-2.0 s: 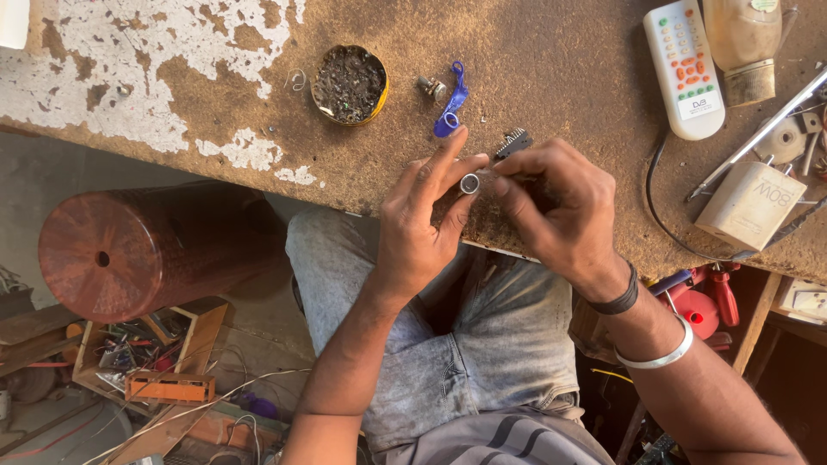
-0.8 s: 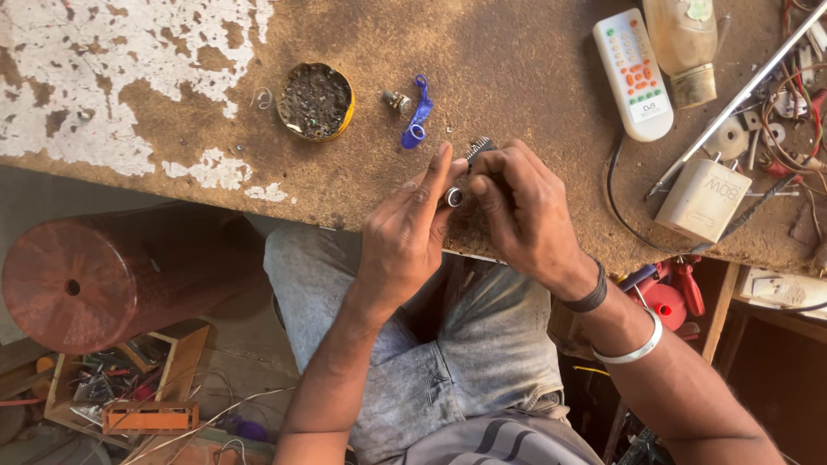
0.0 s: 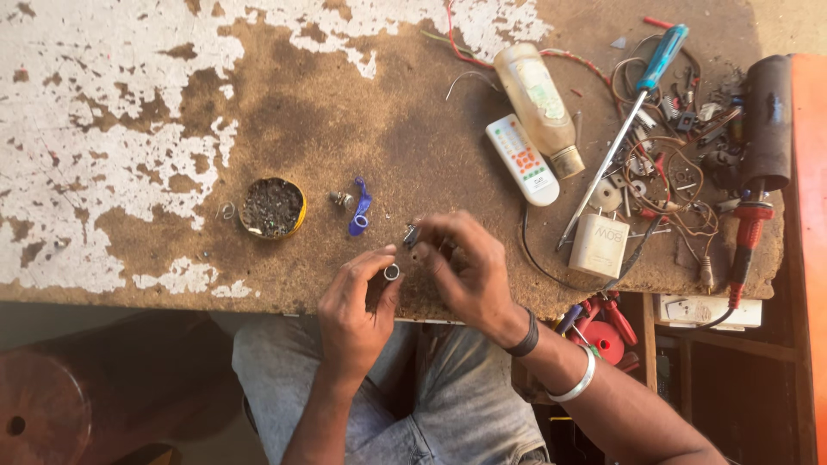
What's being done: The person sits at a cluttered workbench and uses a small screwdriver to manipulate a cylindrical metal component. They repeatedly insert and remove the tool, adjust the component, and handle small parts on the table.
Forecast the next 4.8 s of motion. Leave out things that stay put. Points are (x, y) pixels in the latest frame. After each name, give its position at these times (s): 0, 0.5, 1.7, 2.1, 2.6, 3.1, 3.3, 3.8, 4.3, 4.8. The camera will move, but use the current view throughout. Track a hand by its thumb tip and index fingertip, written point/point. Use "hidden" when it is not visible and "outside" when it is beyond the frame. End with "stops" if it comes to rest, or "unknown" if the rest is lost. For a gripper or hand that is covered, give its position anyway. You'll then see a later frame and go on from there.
small silver metal cylinder: (390, 271) (364, 260) (375, 268) (373, 268) (382, 272) (380, 271) (380, 274) (391, 288) (440, 318) (386, 269)
small diode with wire leads: hidden hidden (406, 261) hidden hidden hidden hidden (430, 262) (474, 297) (445, 285)
left hand: (401, 275)/(388, 255) (377, 268)/(355, 244) (383, 274)/(373, 247) (382, 274)/(372, 247) (381, 281)/(379, 252) (382, 279)/(378, 252) (384, 280)/(379, 252) (411, 288)/(422, 268) (426, 320)/(459, 302) (405, 254)/(408, 252)
right hand: (423, 243)/(422, 220) (416, 252)/(411, 215) (404, 263)/(403, 251) (404, 260)/(407, 250) (401, 262)/(423, 265) (397, 268)/(404, 247) (400, 266)/(404, 253) (425, 269)/(429, 261) (469, 301)/(471, 285) (421, 255)/(430, 253)

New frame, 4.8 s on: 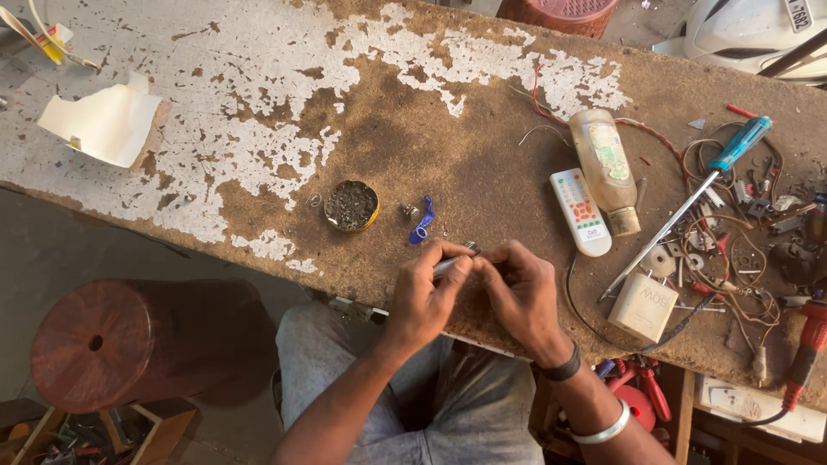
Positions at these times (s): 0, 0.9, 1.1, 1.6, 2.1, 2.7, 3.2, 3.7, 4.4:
small silver metal cylinder: (447, 266) (428, 266) (430, 265) (442, 263) (444, 262) (448, 267) (447, 265) (445, 264) (442, 260)
small diode with wire leads: (498, 290) (462, 273) (465, 276) (467, 272) (467, 273) (467, 274) (464, 272) (460, 271) (485, 266)
left hand: (468, 255)/(469, 257) (444, 246)/(448, 264) (442, 242)/(447, 261) (441, 233)/(449, 257) (441, 234)/(448, 257) (445, 235)/(448, 259) (439, 234)/(447, 255) (437, 231)/(445, 253) (447, 236)/(448, 256)
right hand: (479, 263)/(487, 264) (459, 280)/(468, 270) (460, 281)/(469, 266) (458, 278)/(470, 270) (457, 281)/(467, 265) (456, 278)/(468, 273) (458, 283)/(468, 267) (457, 278)/(466, 269) (469, 272)/(477, 259)

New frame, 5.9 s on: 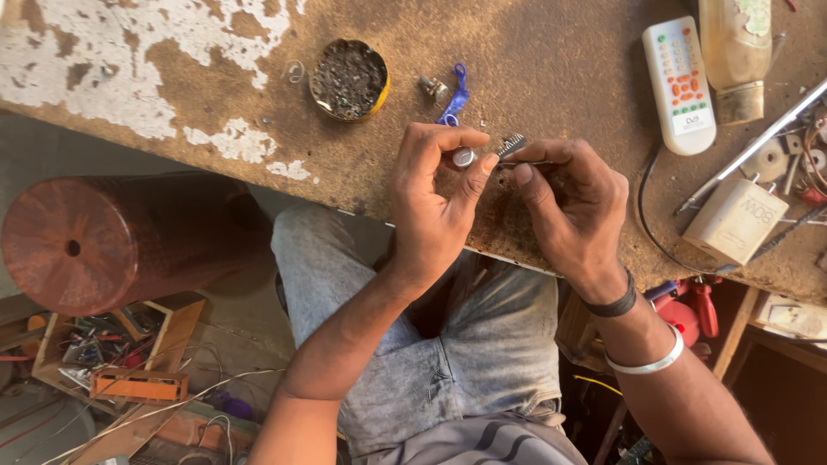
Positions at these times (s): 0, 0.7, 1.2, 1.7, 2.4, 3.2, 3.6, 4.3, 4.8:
small silver metal cylinder: (463, 159) (487, 167) hidden hidden hidden (479, 191) (447, 196) hidden hidden
black IC chip with pins: (512, 146) (512, 146) (511, 154) (503, 162) (502, 155) (486, 144) (483, 143) (489, 159) (491, 180)
small diode with wire leads: (523, 163) (543, 150) (537, 153) (532, 156) (542, 146) hidden hidden hidden hidden
left hand: (498, 159)/(483, 142) (489, 169)/(493, 142) (504, 166)/(500, 138) (525, 191)/(496, 132) (513, 174)/(502, 125) (493, 167)/(484, 110) (491, 168)/(482, 111) (483, 162)/(495, 146) (489, 162)/(481, 177)
right hand: (522, 166)/(527, 156) (548, 151)/(551, 143) (542, 157)/(543, 146) (531, 161)/(538, 148) (542, 147)/(547, 133) (515, 187)/(507, 149) (513, 188)/(505, 148) (516, 189)/(510, 157) (524, 178)/(532, 171)

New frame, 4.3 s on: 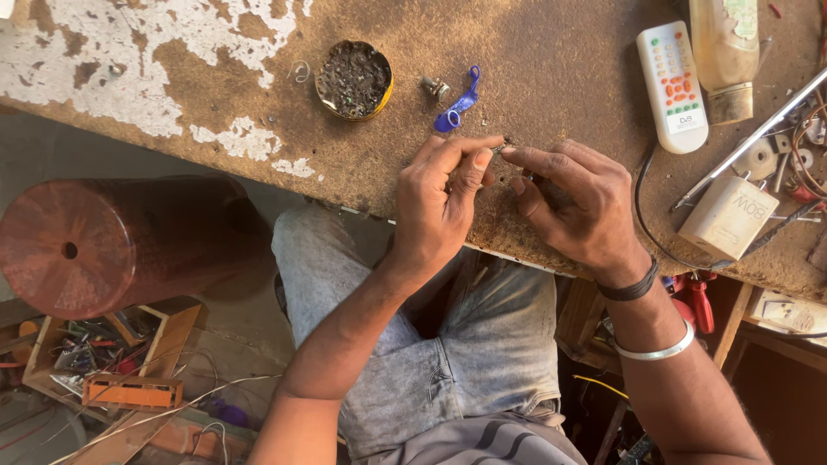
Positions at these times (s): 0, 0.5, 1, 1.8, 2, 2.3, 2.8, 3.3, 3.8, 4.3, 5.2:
small silver metal cylinder: hidden hidden hidden (485, 185) (485, 185) (486, 186) (492, 198) (479, 179) (468, 162) (442, 177) (460, 186)
black IC chip with pins: (492, 151) (495, 173) (495, 175) (503, 155) (505, 156) (499, 171) (505, 195) (505, 195) (501, 203) (469, 159) (523, 131)
small diode with wire leads: hidden hidden (533, 164) (541, 148) (534, 153) (524, 171) (555, 129) (548, 138) (538, 140) hidden hidden
left hand: (487, 154)/(498, 139) (493, 154)/(485, 169) (491, 155)/(484, 169) (491, 158)/(492, 143) (490, 159)/(491, 142) (489, 160)/(491, 141) (537, 216)/(520, 140) (502, 211)/(494, 146) (503, 232)/(495, 189) (485, 173)/(467, 150) (503, 193)/(462, 130)
right hand: (518, 181)/(513, 150) (527, 170)/(535, 164) (525, 167)/(529, 154) (542, 155)/(541, 140) (541, 161)/(537, 147) (529, 175)/(524, 163) (569, 130)/(566, 120) (562, 139)/(562, 128) (553, 143)/(553, 131) (498, 179)/(504, 133) (528, 150)/(541, 130)

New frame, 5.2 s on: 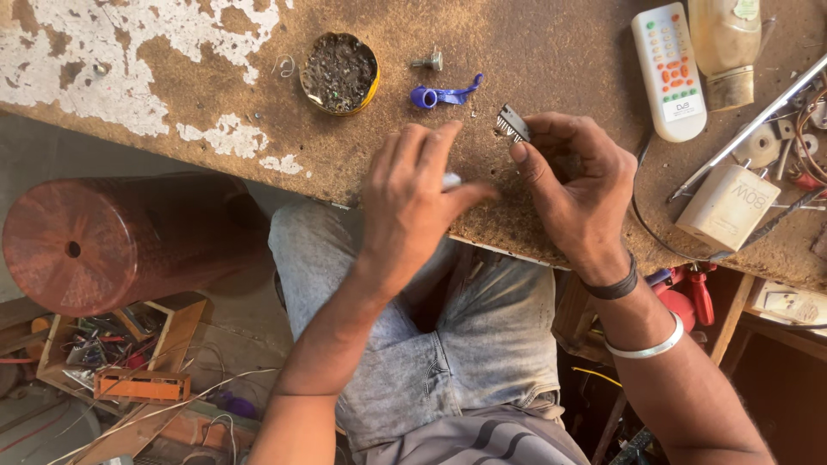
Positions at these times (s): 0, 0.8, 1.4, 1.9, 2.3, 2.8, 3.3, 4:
small silver metal cylinder: (450, 182) (462, 154) (450, 161) (467, 165) (474, 168) (485, 174) (465, 156) (455, 162)
black IC chip with pins: (512, 125) (487, 157) (499, 142) (490, 150) (508, 130) (506, 120) stops
left hand: (493, 189)/(450, 125) (463, 169)/(452, 141) (471, 172)/(457, 149) (479, 175)/(466, 147) (475, 177)/(481, 142) (483, 186)/(495, 155) (486, 163)/(474, 149) (479, 163)/(463, 163)
right hand: (517, 144)/(531, 123) (489, 178)/(507, 148) (500, 165)/(520, 137) (496, 171)/(513, 140) (511, 176)/(526, 140) (497, 196)/(511, 172) (502, 195)/(503, 169) (720, 280)/(730, 272)

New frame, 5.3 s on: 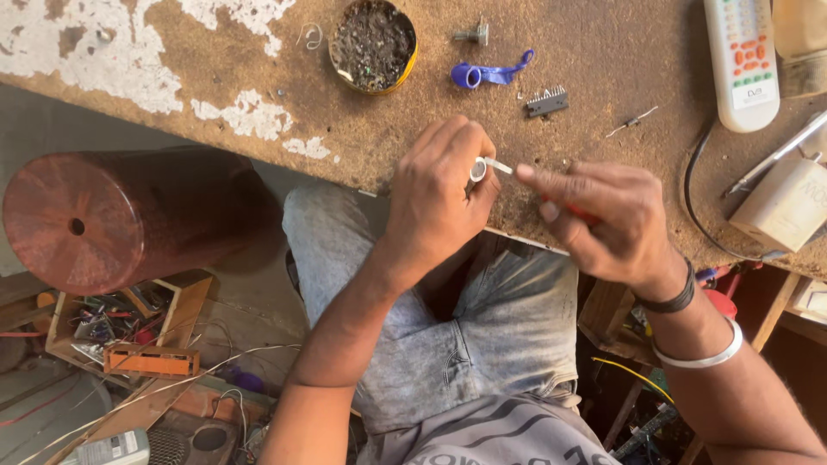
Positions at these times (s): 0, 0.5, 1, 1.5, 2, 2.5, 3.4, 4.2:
small silver metal cylinder: (476, 169) (475, 175) (471, 173) (468, 172) (464, 170) (458, 170) (456, 179) (453, 189)
small red-handled screwdriver: (556, 198) (542, 199) (556, 221) (546, 226) (497, 216) (491, 212) (490, 212) (517, 221)
left hand: (493, 165)/(479, 156) (487, 156)/(480, 161) (496, 162)/(482, 171) (495, 155)/(481, 175) (487, 153)/(463, 170) (493, 156)/(470, 145) (508, 175)/(474, 161) (525, 228)/(471, 185)
right hand: (552, 203)/(526, 170) (550, 211)/(516, 179) (558, 223)/(525, 200) (552, 230)/(520, 201) (504, 237)/(485, 188) (499, 231)/(482, 189) (498, 228)/(491, 210) (514, 232)/(516, 222)

